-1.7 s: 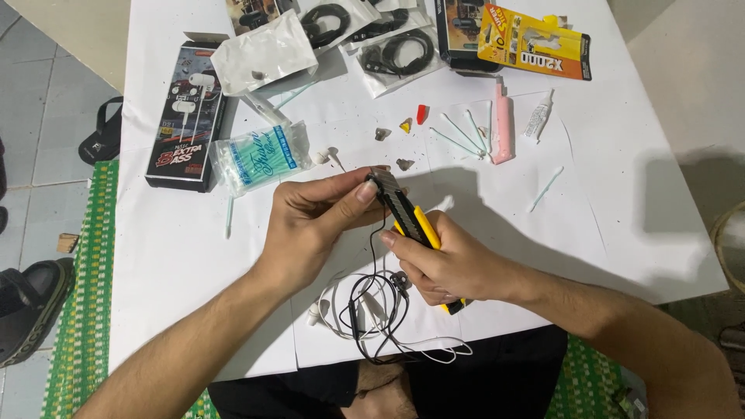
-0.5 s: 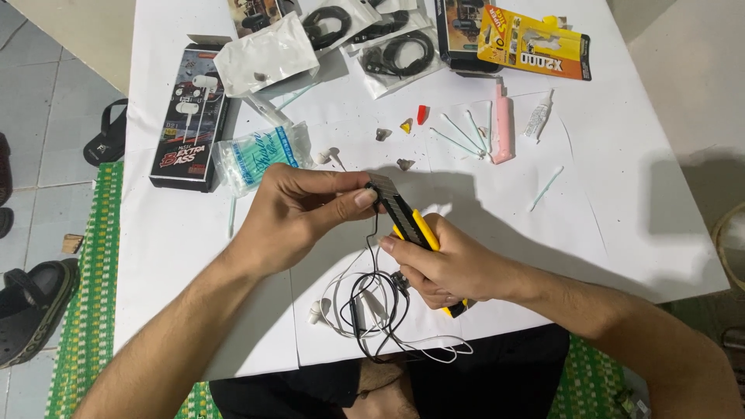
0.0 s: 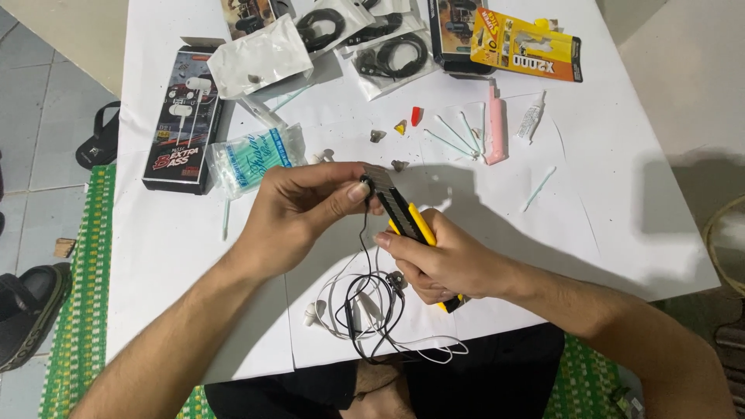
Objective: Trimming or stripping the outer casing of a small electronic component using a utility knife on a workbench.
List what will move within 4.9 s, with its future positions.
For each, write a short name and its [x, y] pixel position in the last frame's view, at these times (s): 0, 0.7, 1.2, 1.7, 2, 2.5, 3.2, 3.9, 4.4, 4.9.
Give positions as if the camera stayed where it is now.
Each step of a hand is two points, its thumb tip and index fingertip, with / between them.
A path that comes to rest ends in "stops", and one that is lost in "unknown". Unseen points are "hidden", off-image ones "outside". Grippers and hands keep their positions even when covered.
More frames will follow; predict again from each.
left hand: [371, 193]/[381, 173] [361, 183]/[374, 165] [359, 186]/[367, 172] [363, 187]/[375, 177] [355, 179]/[373, 171] [363, 189]/[377, 175] [356, 192]/[375, 178] [354, 178]/[362, 159] [358, 177]/[360, 173] [367, 188]/[365, 190]

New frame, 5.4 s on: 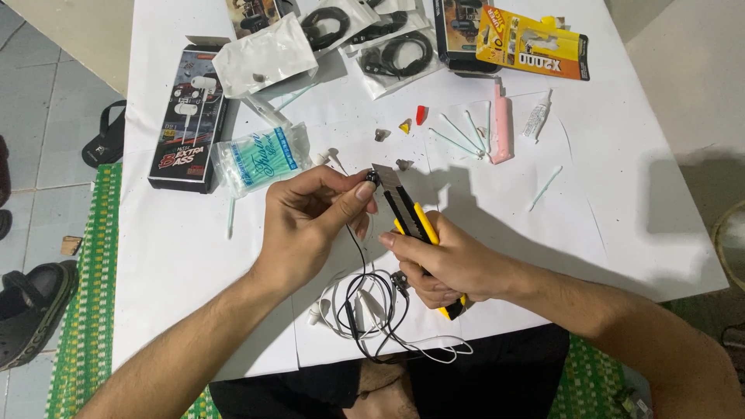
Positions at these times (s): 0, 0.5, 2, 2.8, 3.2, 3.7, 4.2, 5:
yellow and black utility knife: [413, 223] [413, 224] [436, 189] [430, 200] [417, 215] [411, 227] stops
black wired earphones: [372, 178] [374, 181] [393, 202] [373, 200] [357, 184] [358, 186] [361, 188] [368, 179]
left hand: [372, 189]/[369, 196] [373, 192]/[371, 199] [385, 212]/[397, 218] [360, 192]/[383, 233] [353, 186]/[381, 220] [371, 193]/[399, 172] [367, 196]/[407, 195] [361, 190]/[379, 193]
right hand: [382, 237]/[420, 269] [385, 236]/[423, 266] [406, 197]/[389, 196] [400, 208]/[398, 234] [385, 221]/[435, 272] [381, 240]/[428, 281] [381, 242]/[420, 276] [381, 235]/[418, 271]

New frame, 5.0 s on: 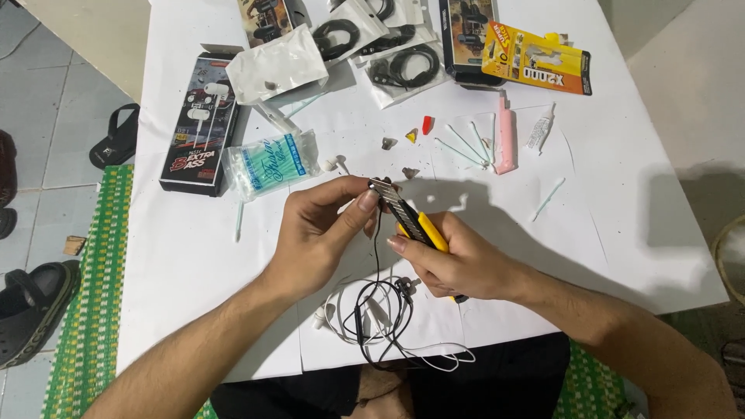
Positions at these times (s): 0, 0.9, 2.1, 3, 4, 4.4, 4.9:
left hand: [370, 197]/[387, 199] [380, 196]/[389, 198] [374, 191]/[381, 174] [379, 198]/[380, 185] [387, 202]/[386, 189] [380, 186]/[382, 171] [381, 190]/[383, 182]

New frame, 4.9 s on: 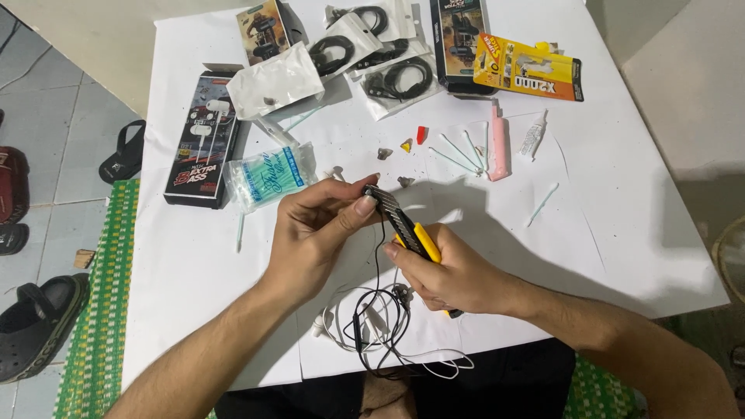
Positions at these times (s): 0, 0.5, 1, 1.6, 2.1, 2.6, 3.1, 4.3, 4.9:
yellow and black utility knife: [413, 240] [415, 241] [415, 242] [415, 240] [414, 241] [416, 244] [415, 245] [435, 207] [427, 217]
black wired earphones: [370, 192] [371, 198] [374, 203] [372, 199] [370, 192] [375, 201] [375, 207] [391, 214] [387, 225]
left hand: [374, 200]/[376, 192] [377, 208]/[374, 199] [378, 217]/[375, 206] [374, 210]/[378, 196] [373, 201]/[377, 190] [380, 213]/[379, 204] [378, 219]/[377, 208] [386, 224]/[391, 202] [378, 218]/[383, 252]
right hand: [384, 245]/[421, 289] [384, 246]/[424, 291] [387, 249]/[412, 286] [383, 247]/[421, 287] [381, 245]/[430, 294] [386, 249]/[416, 290] [383, 250]/[413, 291] [405, 210]/[391, 209] [400, 227]/[387, 223]

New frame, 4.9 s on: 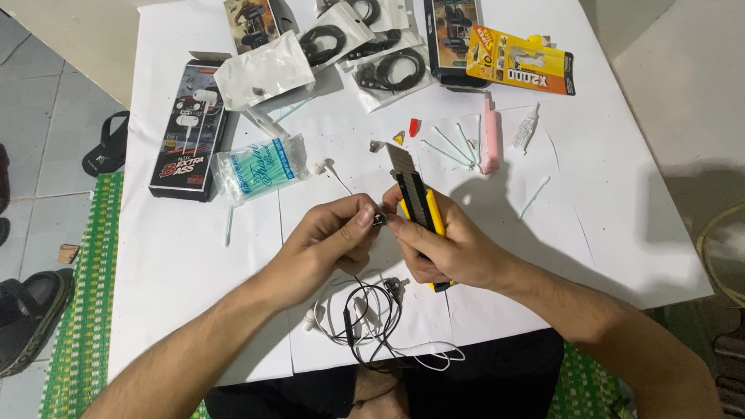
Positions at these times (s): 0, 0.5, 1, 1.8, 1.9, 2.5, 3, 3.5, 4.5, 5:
left hand: [370, 210]/[375, 244] [378, 218]/[380, 244] [378, 216]/[382, 223] [372, 224]/[374, 231] [371, 219]/[371, 234] [371, 224]/[373, 225] [366, 213]/[375, 249] [366, 220]/[374, 240] [371, 220]/[372, 258] [381, 217]/[381, 195]

